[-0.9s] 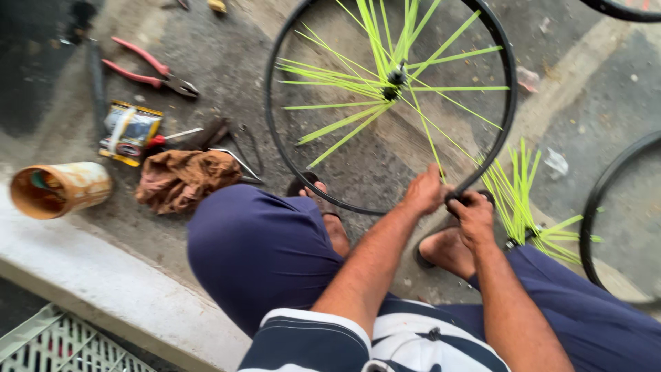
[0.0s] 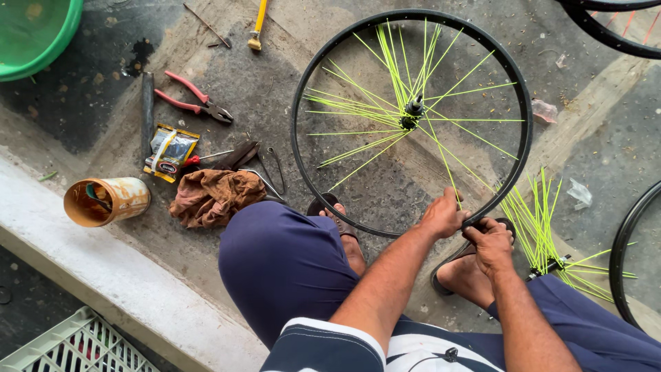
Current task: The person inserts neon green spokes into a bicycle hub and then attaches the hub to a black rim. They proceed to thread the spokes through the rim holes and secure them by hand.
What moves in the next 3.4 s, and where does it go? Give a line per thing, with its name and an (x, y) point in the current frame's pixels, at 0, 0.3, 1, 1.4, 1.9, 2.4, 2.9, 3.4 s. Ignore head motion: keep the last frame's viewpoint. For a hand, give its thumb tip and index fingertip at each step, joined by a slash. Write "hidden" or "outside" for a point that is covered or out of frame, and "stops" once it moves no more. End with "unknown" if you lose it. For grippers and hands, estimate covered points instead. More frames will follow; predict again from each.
left hand: (468, 214)/(456, 197) (466, 217)/(456, 199) (464, 215)/(453, 198) (465, 211)/(448, 196) (460, 210)/(455, 212) (460, 212)/(458, 213) (455, 216)/(453, 213) (454, 193)/(455, 187)
right hand: (466, 228)/(468, 221) (467, 228)/(469, 221) (466, 228)/(467, 221) (465, 225)/(466, 219) (475, 215)/(466, 217) stops

